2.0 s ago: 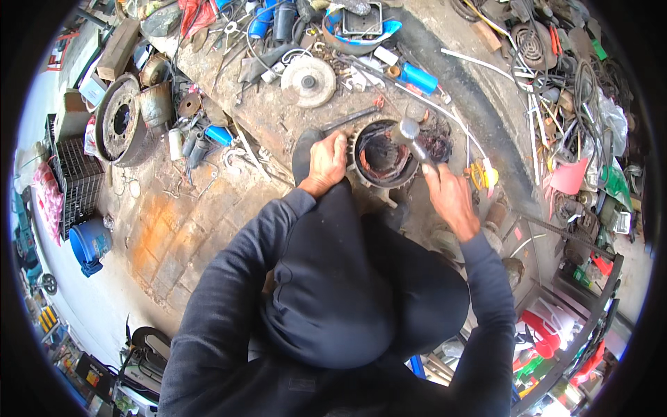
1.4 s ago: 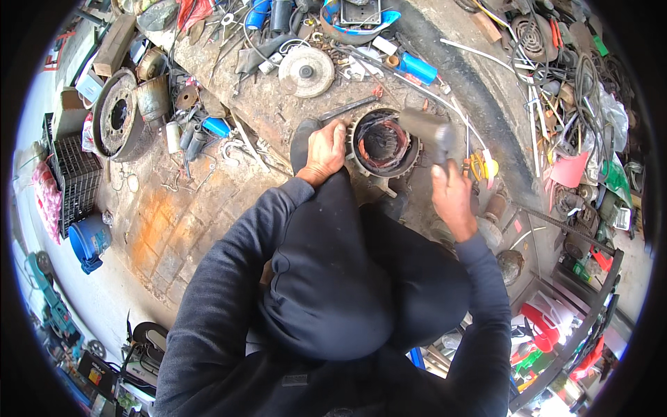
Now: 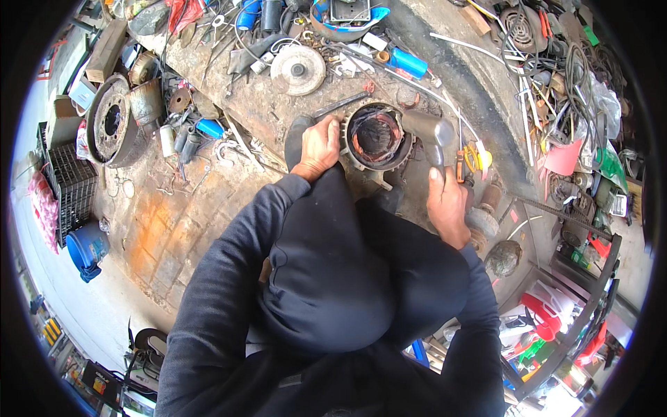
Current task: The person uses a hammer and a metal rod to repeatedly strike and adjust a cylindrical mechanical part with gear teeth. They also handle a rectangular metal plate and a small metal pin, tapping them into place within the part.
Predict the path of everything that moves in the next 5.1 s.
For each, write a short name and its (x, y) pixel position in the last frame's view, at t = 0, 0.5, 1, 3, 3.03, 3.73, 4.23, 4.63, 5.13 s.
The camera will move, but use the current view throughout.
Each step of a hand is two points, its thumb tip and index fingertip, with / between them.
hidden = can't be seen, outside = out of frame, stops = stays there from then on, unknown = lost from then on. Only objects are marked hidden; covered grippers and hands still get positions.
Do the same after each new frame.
steel-headed hammer: (434, 144) (414, 150) (416, 131) (405, 136) (405, 135) (406, 147) (391, 149) (384, 131) (381, 125)
right hand: (429, 168)/(435, 178) (422, 174)/(434, 181) (425, 160)/(433, 163) (418, 164)/(429, 169) (418, 166)/(429, 170) (420, 177)/(434, 185) (402, 173)/(415, 177) (400, 156)/(413, 165) (395, 148)/(413, 156)

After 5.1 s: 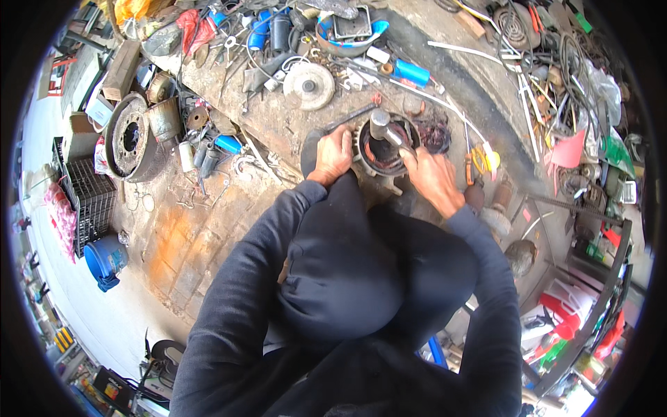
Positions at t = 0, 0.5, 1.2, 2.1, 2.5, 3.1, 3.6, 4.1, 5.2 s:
steel-headed hammer: (389, 132) (428, 132) (433, 186) (440, 189) stops
finned cylindrical motor housing with copper windings: (387, 145) (385, 145) (379, 140) (381, 148) (383, 150) (381, 150) (374, 150) (387, 148) (373, 153)
left hand: (348, 131)/(353, 130) (347, 131)/(351, 130) (341, 133)/(338, 129) (387, 125)/(379, 120) (389, 127)/(382, 125) (386, 127)/(379, 124) (384, 129)/(378, 122) (383, 125)/(382, 116) (364, 135)/(364, 121)
right hand: (403, 153)/(421, 161) (434, 161)/(437, 173) (419, 196)/(420, 203) (402, 119)/(403, 115) (400, 121)/(400, 117) (401, 121)/(399, 112) (413, 120)/(410, 117) (469, 162)/(479, 152) (462, 158)/(479, 154)

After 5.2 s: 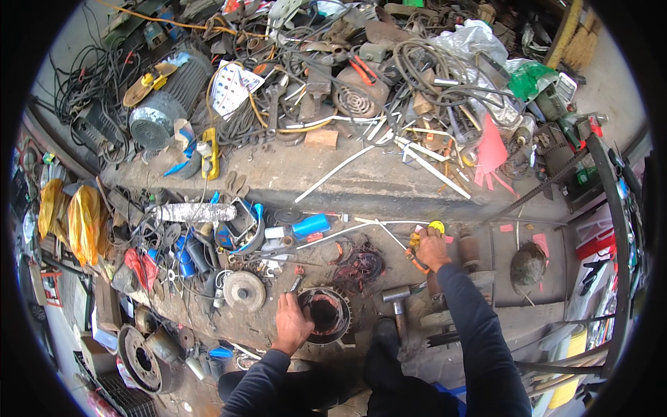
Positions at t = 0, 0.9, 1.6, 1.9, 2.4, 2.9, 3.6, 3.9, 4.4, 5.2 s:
finned cylindrical motor housing with copper windings: (324, 315) (319, 296) (319, 284) (318, 282) (304, 280) (302, 274) (300, 267) (298, 273) (302, 285) (315, 314)
teal-handled pliers: hidden hidden hidden hidden hidden hidden hidden (604, 331) (358, 312) (375, 317)
left hand: (305, 309)/(296, 299) (300, 296)/(294, 284) (312, 282)/(294, 270) (309, 280)/(293, 267) (307, 281)/(282, 266) (305, 279)/(280, 268) (302, 270)/(279, 256) (294, 275)/(275, 259) (329, 292)/(347, 282) (350, 306)/(355, 305)
right hand: (409, 249)/(421, 231) (449, 341)/(453, 330) (474, 387)/(478, 379) unknown

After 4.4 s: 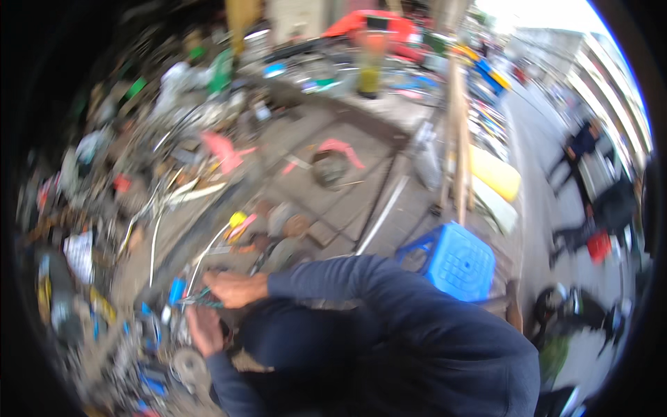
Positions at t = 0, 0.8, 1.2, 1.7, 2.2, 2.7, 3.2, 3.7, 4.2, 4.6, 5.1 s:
finned cylindrical motor housing with copper windings: (209, 328) (211, 329) (221, 318) (221, 318) (220, 319) (222, 319) (219, 321) (223, 314) stops
teal-handled pliers: (200, 300) (233, 299) (214, 288) (212, 295) (212, 284) (214, 289) (228, 280) (221, 284) (218, 289) (216, 294) (209, 298)
left hand: (188, 307)/(196, 295) (208, 305)/(219, 304) (204, 327)/(204, 331) (206, 323)/(204, 328) (207, 326)/(205, 331) (206, 328)/(205, 333) (207, 328)/(201, 332) (216, 313)/(208, 319) (210, 312)/(207, 315) (210, 318)/(207, 318) (209, 318)/(206, 317)
right hand: (223, 296)/(213, 283) (238, 308)/(243, 301) (220, 281)/(221, 276) (216, 291)/(215, 286) (216, 275)/(210, 273) (216, 280)/(207, 284) (242, 274)/(230, 274) (225, 278)/(221, 273) (228, 276)/(225, 270) (218, 293)/(219, 285) (210, 297)/(212, 288)

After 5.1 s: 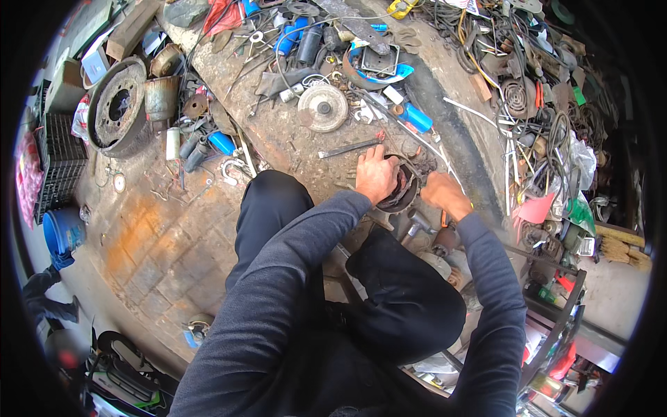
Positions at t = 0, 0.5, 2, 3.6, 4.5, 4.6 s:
left hand: (396, 170)/(396, 164) (397, 170)/(396, 164) (397, 170)/(392, 159) (396, 184)/(393, 174) stops
right hand: (428, 190)/(432, 188) (421, 183)/(425, 180) (433, 186)/(431, 177) (437, 192)/(437, 188) (444, 190)/(439, 189) (444, 189)/(439, 189)

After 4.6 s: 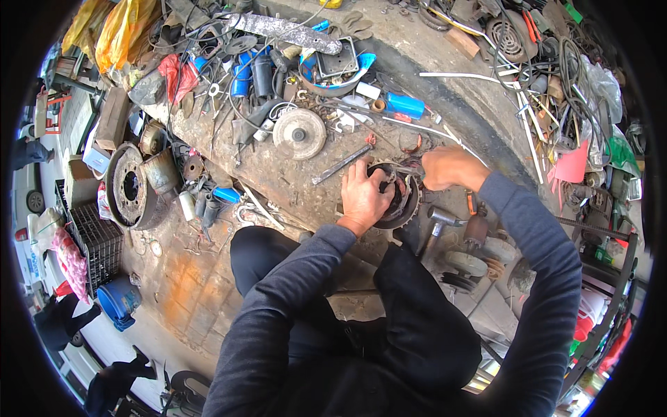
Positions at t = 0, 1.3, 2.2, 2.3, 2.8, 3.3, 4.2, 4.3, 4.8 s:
finned cylindrical motor housing with copper windings: (391, 196) (383, 196) (380, 195) (380, 195) (380, 195) (376, 191) (369, 194) (366, 194) (345, 193)
teal-handled pliers: (420, 171) (416, 200) (459, 199) stops
left hand: (390, 187)/(384, 178) (366, 176)/(365, 168) (368, 181)/(363, 171) (369, 184)/(364, 172) (370, 180)/(366, 174) (365, 209)/(367, 206) (388, 221)/(385, 195) (386, 220)/(380, 196) (355, 226)/(348, 193)
right hand: (444, 179)/(442, 178) (428, 213)/(430, 201) (406, 181)/(417, 176) (398, 180)/(412, 173) (400, 197)/(408, 189) (387, 192)/(386, 182) (403, 175)/(391, 168) (398, 177)/(388, 170) (341, 167)/(349, 161)

